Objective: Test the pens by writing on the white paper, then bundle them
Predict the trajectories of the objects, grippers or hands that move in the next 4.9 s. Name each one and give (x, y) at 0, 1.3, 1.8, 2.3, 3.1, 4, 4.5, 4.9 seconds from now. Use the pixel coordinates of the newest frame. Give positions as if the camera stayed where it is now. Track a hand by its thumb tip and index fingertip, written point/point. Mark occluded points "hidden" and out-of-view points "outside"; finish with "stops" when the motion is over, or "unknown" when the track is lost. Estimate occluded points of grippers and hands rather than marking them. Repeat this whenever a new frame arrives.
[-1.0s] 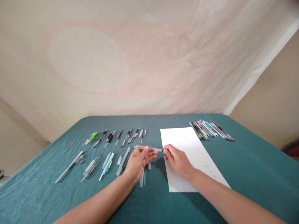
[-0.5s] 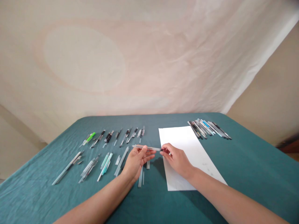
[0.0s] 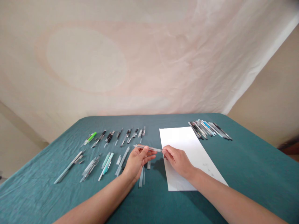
right hand: (164, 153)/(163, 154) (164, 153)/(162, 153) (165, 153)/(163, 155) (165, 153)/(164, 155) (164, 154)/(162, 155) (164, 153)/(166, 160) (165, 154)/(164, 156) (164, 151)/(165, 160)

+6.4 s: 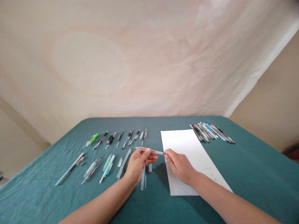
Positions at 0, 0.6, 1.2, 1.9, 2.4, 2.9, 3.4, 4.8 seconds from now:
clear pen with black end plug: (150, 151) (151, 150) (150, 151) (153, 151) (170, 159) (197, 144) (183, 154) (192, 151)
left hand: (151, 149)/(151, 152) (150, 149)/(151, 152) (151, 149)/(151, 152) (152, 150)/(154, 153) (162, 160)/(166, 169) (179, 212)/(184, 189) (179, 207)/(183, 190) (176, 196)/(184, 190)
right hand: (167, 156)/(166, 159) (167, 156)/(166, 159) (166, 156)/(168, 163) (163, 159)/(160, 152) (166, 160)/(158, 151) (182, 142)/(184, 143) (172, 154)/(170, 154) (181, 153)/(179, 154)

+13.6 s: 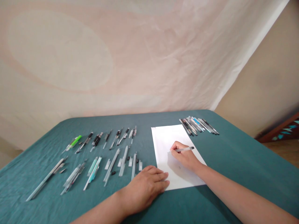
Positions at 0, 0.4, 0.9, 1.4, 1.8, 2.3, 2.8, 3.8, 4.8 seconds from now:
clear pen with black end plug: (182, 150) (182, 150) (182, 150) (182, 149) (182, 150) (182, 150) (179, 146) (166, 159) (165, 161)
translucent pen cap: (141, 166) (141, 166) (141, 166) (141, 166) (141, 166) (141, 166) (143, 164) (148, 160) (152, 160)
left hand: (166, 191)/(173, 187) (165, 191)/(173, 186) (165, 191)/(174, 186) (165, 191)/(173, 186) (165, 191)/(173, 186) (137, 149)/(137, 150) (145, 171)/(146, 169) (150, 160)/(151, 155) (152, 160)/(152, 159)
right hand: (173, 152)/(173, 153) (174, 152)/(173, 153) (174, 153)/(173, 154) (173, 153)/(173, 155) (173, 152)/(173, 154) (173, 149)/(171, 146) (176, 145)/(172, 144) (169, 160)/(164, 158) (169, 165)/(161, 162)

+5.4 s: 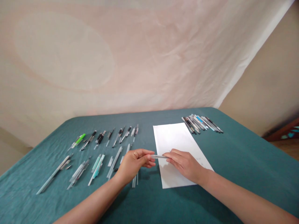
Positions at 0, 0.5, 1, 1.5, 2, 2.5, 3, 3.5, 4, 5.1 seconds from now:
clear pen with black end plug: (167, 157) (164, 145) (217, 120) (217, 125) (216, 126) stops
translucent pen cap: (154, 156) (151, 143) (210, 113) (211, 119) stops
translucent pen barrel: (134, 181) (134, 181) (134, 181) (134, 181) (134, 181) (137, 172) (136, 170) (132, 147) (119, 141) (123, 143)
thin dark ink refill: (137, 177) (137, 177) (137, 177) (137, 177) (137, 177) (137, 177) (137, 177) (146, 171) (146, 162) (146, 150)
left hand: (153, 156)/(154, 154) (146, 148)/(146, 141) (143, 152)/(148, 151) (136, 149)/(140, 148) (136, 165)/(133, 168) (142, 164)/(137, 165) (139, 163)/(137, 167) (137, 143)/(136, 147) (126, 138)/(127, 139) (130, 140)/(130, 142)
right hand: (170, 162)/(162, 157) (175, 150)/(171, 149) (223, 126)/(225, 126) (224, 130)/(225, 130) (225, 131)/(225, 130) (223, 123)/(221, 120) (156, 153)/(155, 156) (148, 171)/(147, 169) (153, 163)/(149, 161) (153, 150)/(150, 149)

